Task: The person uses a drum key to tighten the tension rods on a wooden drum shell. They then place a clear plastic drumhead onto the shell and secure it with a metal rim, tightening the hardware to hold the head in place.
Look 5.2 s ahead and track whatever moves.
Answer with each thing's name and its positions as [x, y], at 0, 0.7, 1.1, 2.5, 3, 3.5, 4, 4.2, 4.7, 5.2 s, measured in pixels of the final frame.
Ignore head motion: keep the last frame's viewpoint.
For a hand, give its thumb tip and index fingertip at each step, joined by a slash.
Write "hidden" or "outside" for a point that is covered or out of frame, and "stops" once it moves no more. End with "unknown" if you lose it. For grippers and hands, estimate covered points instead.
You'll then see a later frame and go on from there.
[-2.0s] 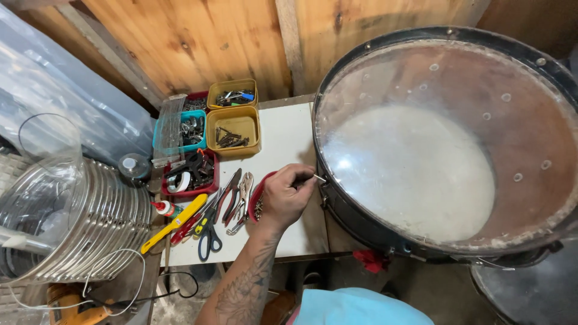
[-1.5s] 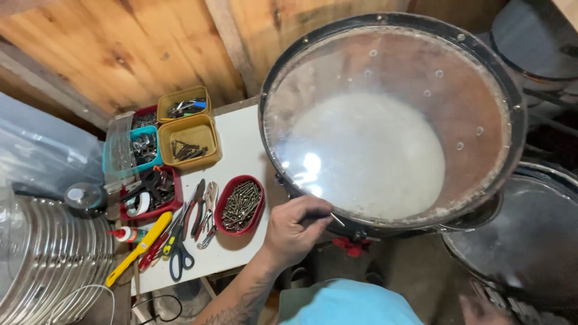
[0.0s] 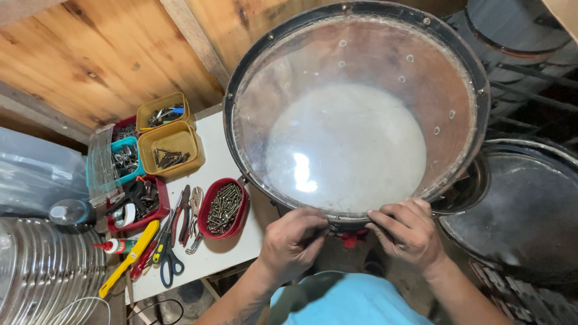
large wooden drum with clear head and black rim: [356, 117] [356, 117] [356, 117] [356, 117] [356, 117] [356, 117] [356, 117] [356, 117] [356, 119] [344, 124]
metal tension rod: [331, 227] hidden hidden hidden hidden [335, 232] [337, 230] [333, 229] [335, 229] [345, 229]
left hand: [326, 231]/[325, 223] [337, 238]/[338, 231] [337, 235]/[338, 232] [343, 237]/[341, 233] [344, 242]/[344, 233] [342, 239]/[330, 232] [344, 235]/[341, 228] [343, 235]/[341, 228] [306, 218]/[291, 194] [249, 180]/[236, 154]
right hand: [368, 222]/[370, 212] [372, 224]/[378, 214] [370, 247]/[375, 242] [339, 240]/[344, 246] [341, 238]/[341, 234] [339, 238]/[340, 230] [340, 238]/[341, 234] [337, 238]/[339, 236] [340, 236]/[348, 241] [337, 232]/[350, 246]

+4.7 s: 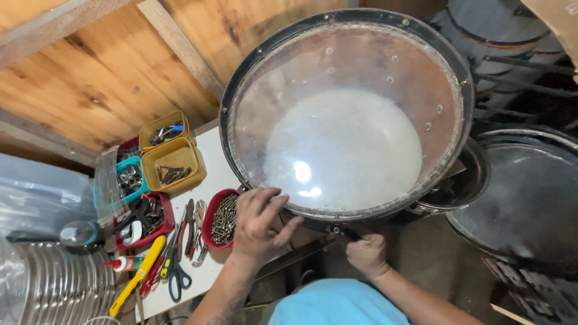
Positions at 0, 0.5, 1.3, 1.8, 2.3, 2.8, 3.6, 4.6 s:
large wooden drum with clear head and black rim: [346, 121] [324, 128] [318, 127] [317, 128] [316, 130] [318, 128] [344, 121] [342, 104]
metal tension rod: [335, 230] [339, 229] [326, 228] [314, 231] [298, 234] [290, 232] [332, 203] [332, 203]
left hand: [302, 219]/[285, 196] [245, 187]/[232, 163] [233, 160]/[231, 151] [233, 160]/[230, 150] [233, 160]/[230, 151] [244, 205]/[239, 195] [346, 237]/[311, 218] [300, 209]/[289, 207]
right hand: [341, 237]/[349, 241] [336, 232]/[350, 244] [339, 227]/[343, 237] [337, 226]/[353, 249] [337, 228]/[353, 253] [340, 231]/[349, 243] [409, 209]/[417, 193] [410, 205]/[434, 202]

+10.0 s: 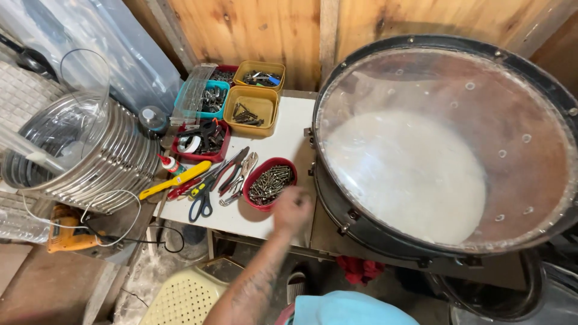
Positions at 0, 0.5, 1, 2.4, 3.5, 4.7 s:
large wooden drum with clear head and black rim: [447, 149] [447, 149] [447, 149] [447, 149] [440, 147] [460, 156]
metal tension rod: hidden hidden [323, 226] [295, 185] [301, 136] [294, 196]
left hand: [304, 198]/[304, 193] [267, 183]/[267, 178] [307, 231]/[312, 223] [299, 192]/[303, 190] [308, 144]/[309, 144] [293, 206]/[292, 201]

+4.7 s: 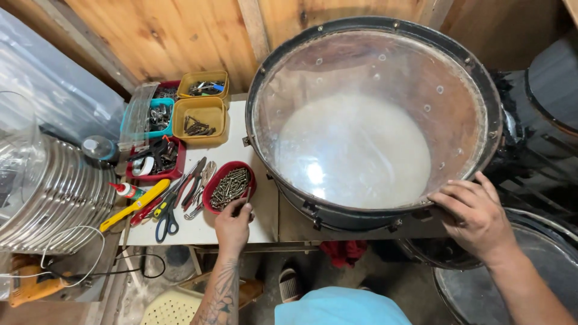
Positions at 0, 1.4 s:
metal tension rod: [247, 195] [308, 210]
left hand: [247, 205]/[247, 200] [310, 209]/[306, 207]

